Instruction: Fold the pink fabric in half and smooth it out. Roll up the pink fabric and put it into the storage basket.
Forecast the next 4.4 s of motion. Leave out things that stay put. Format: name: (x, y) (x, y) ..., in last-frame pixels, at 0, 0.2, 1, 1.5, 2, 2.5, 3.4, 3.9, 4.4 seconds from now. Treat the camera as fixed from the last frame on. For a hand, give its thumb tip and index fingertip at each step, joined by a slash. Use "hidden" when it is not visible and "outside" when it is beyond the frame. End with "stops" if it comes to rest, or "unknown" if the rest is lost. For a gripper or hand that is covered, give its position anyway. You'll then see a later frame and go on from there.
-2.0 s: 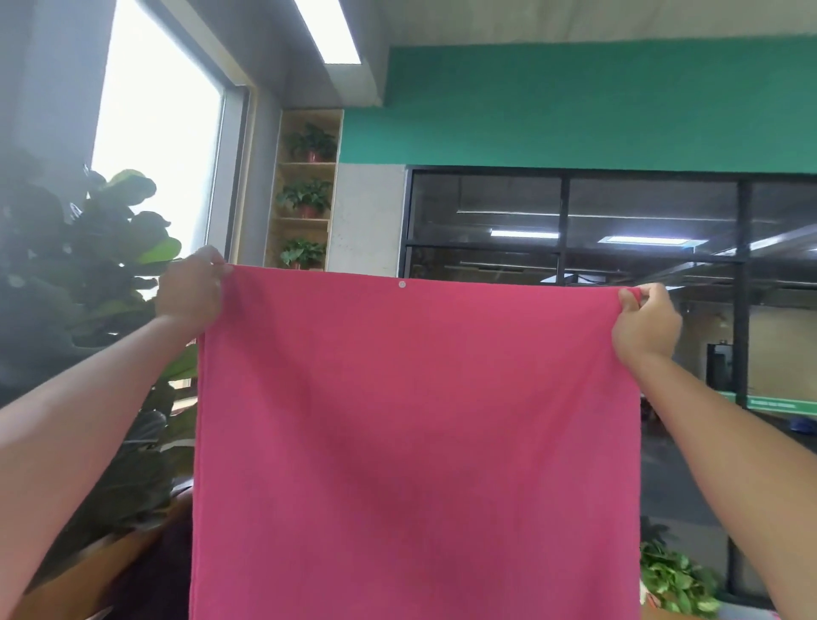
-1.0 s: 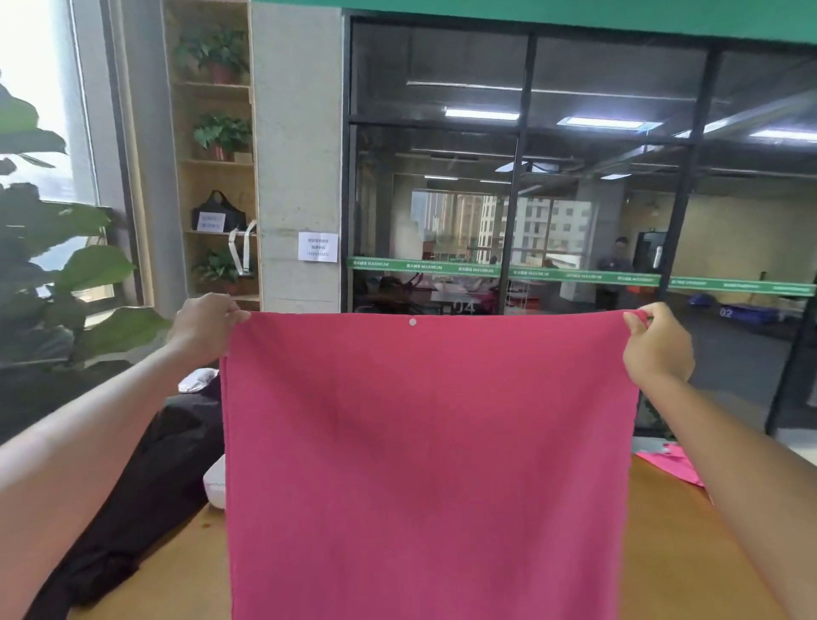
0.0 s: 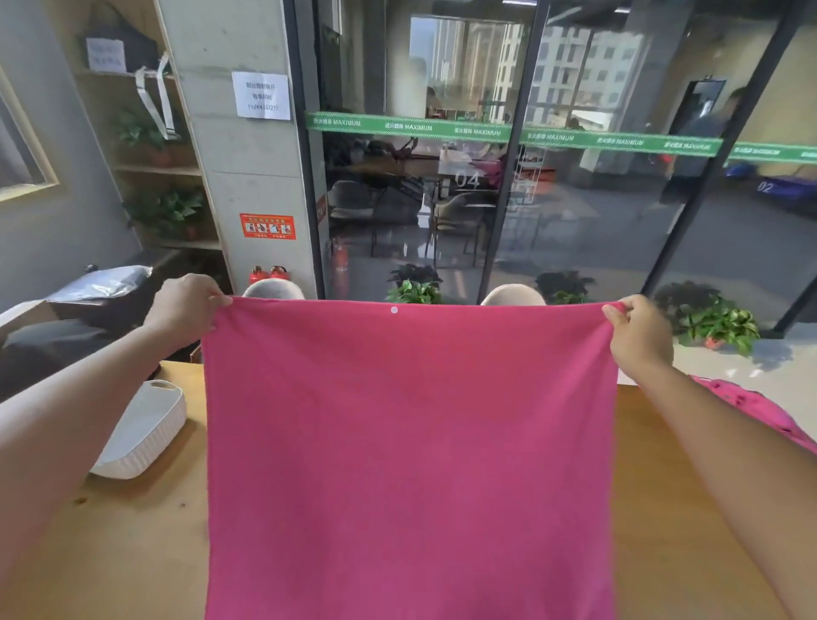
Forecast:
pink fabric with snap button and white tag: (410, 479) (404, 467) (398, 469) (400, 483) (399, 461) (401, 487) (396, 515) (393, 527) (400, 525)
left hand: (227, 299)/(223, 308) (243, 312)/(243, 320) (295, 374)/(292, 377) (337, 417)/(321, 398) (340, 393)/(326, 377) (341, 429)/(327, 408) outside outside outside
right hand: (612, 305)/(614, 315) (575, 313)/(577, 321) (512, 374)/(515, 379) (463, 420)/(485, 405) (459, 397)/(480, 384) (476, 441)/(495, 423) outside outside outside

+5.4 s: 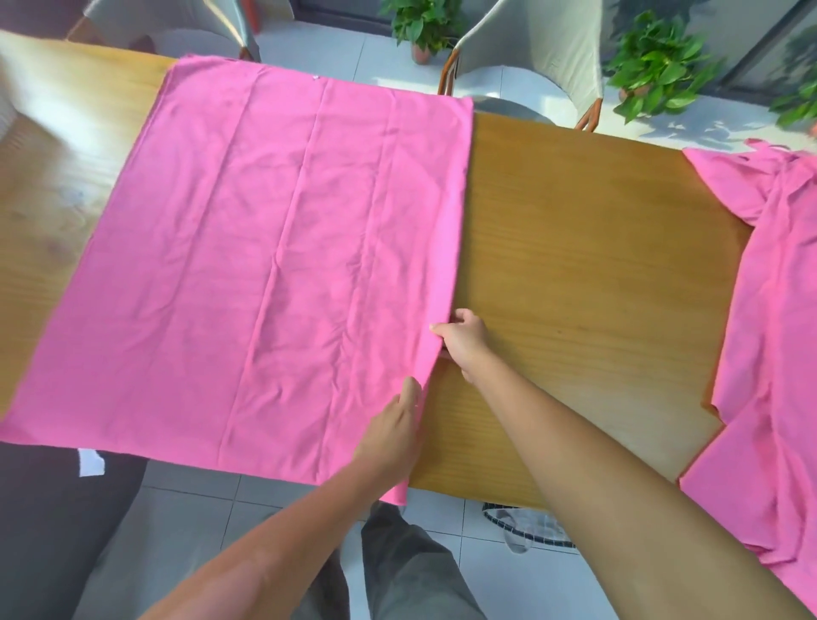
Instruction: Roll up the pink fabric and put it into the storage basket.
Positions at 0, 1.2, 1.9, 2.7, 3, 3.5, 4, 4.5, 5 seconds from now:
pink fabric with snap button and white tag: (271, 256) (278, 236) (225, 254) (147, 261) (147, 269) (157, 271) (150, 257) (111, 261) (44, 278)
left hand: (402, 426)/(415, 409) (363, 329)/(384, 328) (231, 316)/(259, 303) outside outside outside outside outside outside
right hand: (431, 329)/(439, 318) (446, 162)/(445, 136) (342, 128)/(325, 110) (140, 61)/(136, 35) (129, 86)/(125, 60) (115, 126)/(128, 97) (92, 208)/(86, 189) (124, 350)/(138, 308) (74, 485)/(73, 408)

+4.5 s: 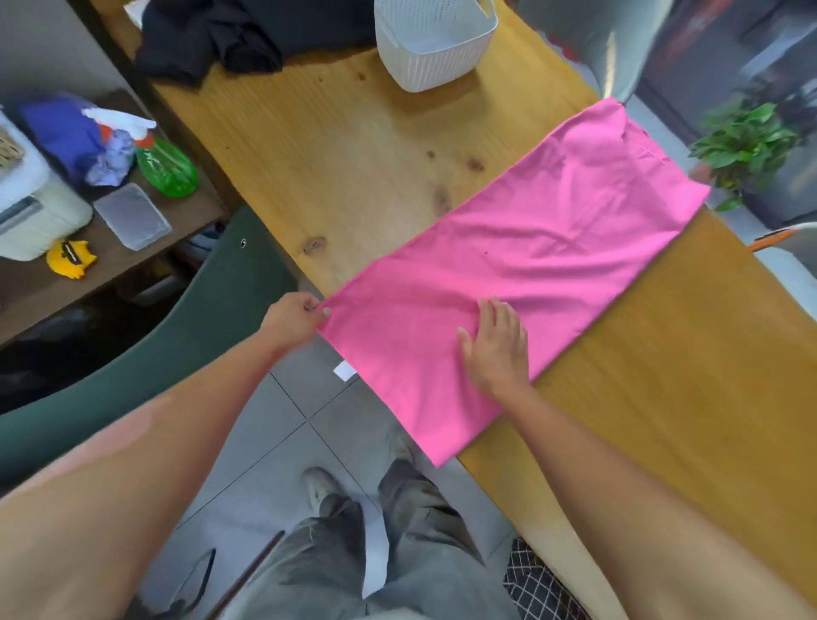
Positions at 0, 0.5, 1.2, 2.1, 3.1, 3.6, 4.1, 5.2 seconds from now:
left hand: (324, 311)/(320, 322) (332, 313)/(333, 319) (322, 299)/(319, 307) (331, 302)/(330, 311) (330, 302)/(324, 307) (329, 304)/(323, 310) (328, 316)/(321, 312) (526, 178)/(526, 168)
right hand: (459, 332)/(484, 304) (372, 413)/(423, 364) (387, 428)/(413, 436) (408, 467)/(441, 455) (439, 331)/(441, 317) (453, 222)/(442, 221) (460, 204)/(460, 202) (601, 215)/(611, 204)

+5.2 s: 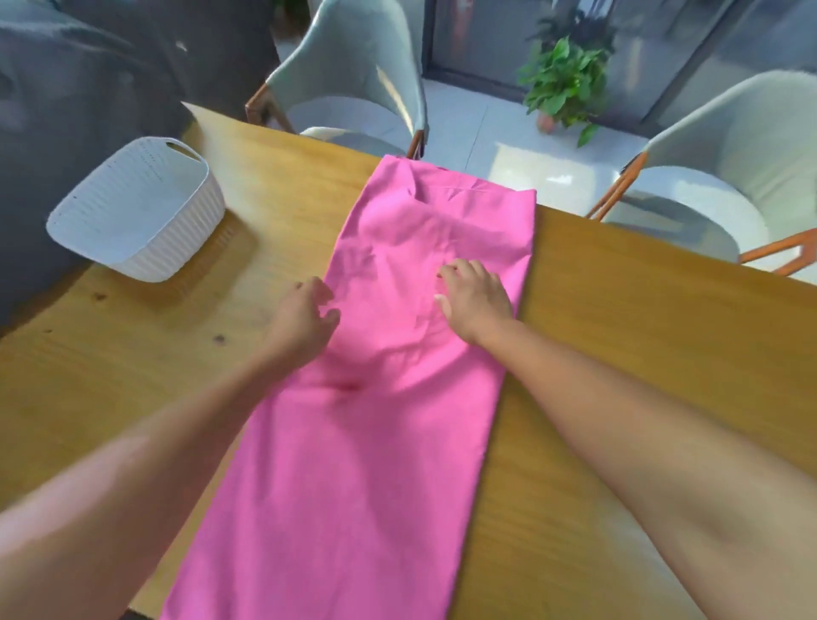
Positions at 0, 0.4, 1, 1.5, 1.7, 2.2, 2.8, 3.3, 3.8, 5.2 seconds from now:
pink fabric with snap button and white tag: (389, 384) (389, 384) (418, 355) (419, 363) (419, 362) (424, 370) (415, 384) (415, 384) (415, 384) (432, 388)
left hand: (331, 310)/(327, 297) (368, 199)/(353, 185) (392, 159)/(383, 168) (387, 156)/(378, 169) (384, 144)/(383, 150) (387, 147)/(387, 150) (424, 202)/(424, 173) (393, 293)/(390, 257) (349, 382)/(343, 338) (218, 581)/(213, 548)
right hand: (438, 295)/(442, 273) (485, 215)/(491, 197) (494, 199)/(505, 187) (508, 188)/(511, 192) (524, 180)/(527, 186) (522, 189)/(531, 192) (485, 211)/(511, 187) (462, 315)/(493, 289) (438, 442)/(478, 407) (286, 429)/(248, 399)

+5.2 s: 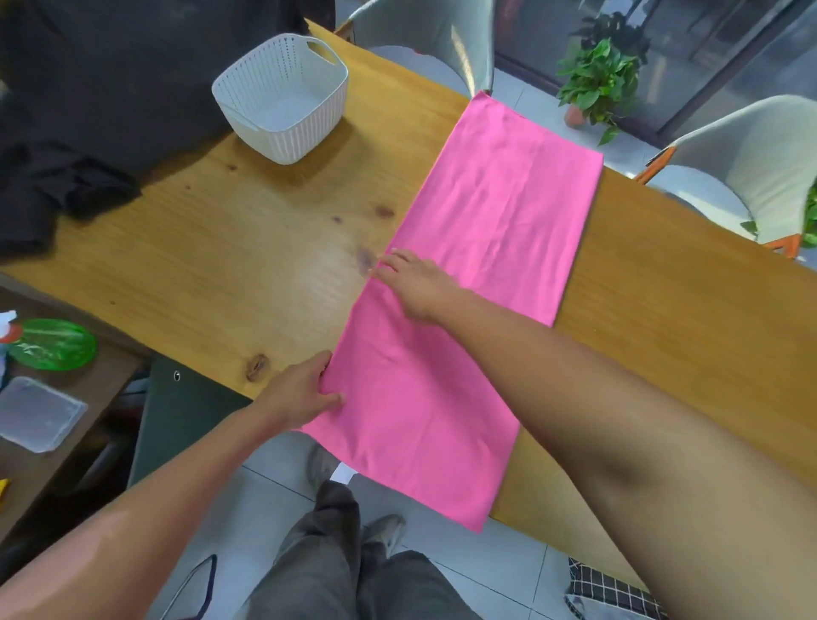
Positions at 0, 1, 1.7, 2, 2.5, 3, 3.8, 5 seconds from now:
pink fabric with snap button and white tag: (460, 326) (466, 284) (459, 276) (455, 283) (435, 307) (466, 329) (478, 328) (470, 328)
left hand: (342, 396)/(333, 375) (411, 469)/(407, 461) (487, 513)/(486, 503) (474, 498)/(469, 473) (501, 345)/(492, 323) (508, 190)/(509, 182) (559, 142)/(574, 138) (580, 188)/(590, 173)
right hand: (406, 288)/(374, 263) (468, 272)/(456, 276) (546, 340)/(520, 326) (552, 330)/(529, 318) (561, 279)/(555, 257) (564, 191)/(575, 187) (581, 174)/(586, 164) (586, 196)/(597, 207)

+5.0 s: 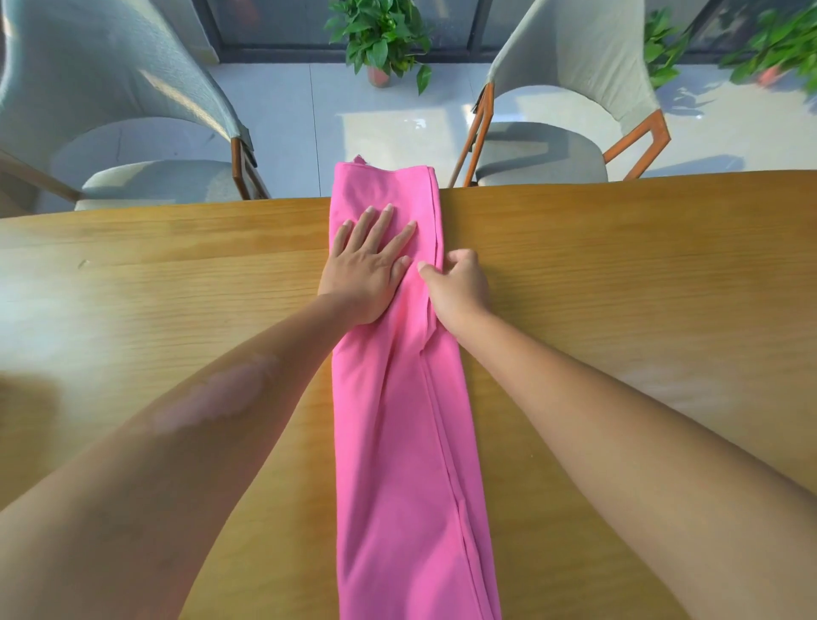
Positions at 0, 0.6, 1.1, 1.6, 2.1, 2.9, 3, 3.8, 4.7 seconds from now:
pink fabric with snap button and white tag: (401, 390) (394, 420) (411, 435) (411, 486) (417, 499) (431, 561) (436, 580) outside (420, 550)
left hand: (406, 254)/(409, 219) (405, 261)/(406, 221) (422, 305)/(416, 264) (443, 399)/(424, 343) (460, 428)/(436, 366) outside outside outside outside
right hand: (421, 260)/(443, 259) (392, 408)/(414, 402) (452, 450)/(449, 455) (443, 564)/(452, 539) outside outside outside outside outside

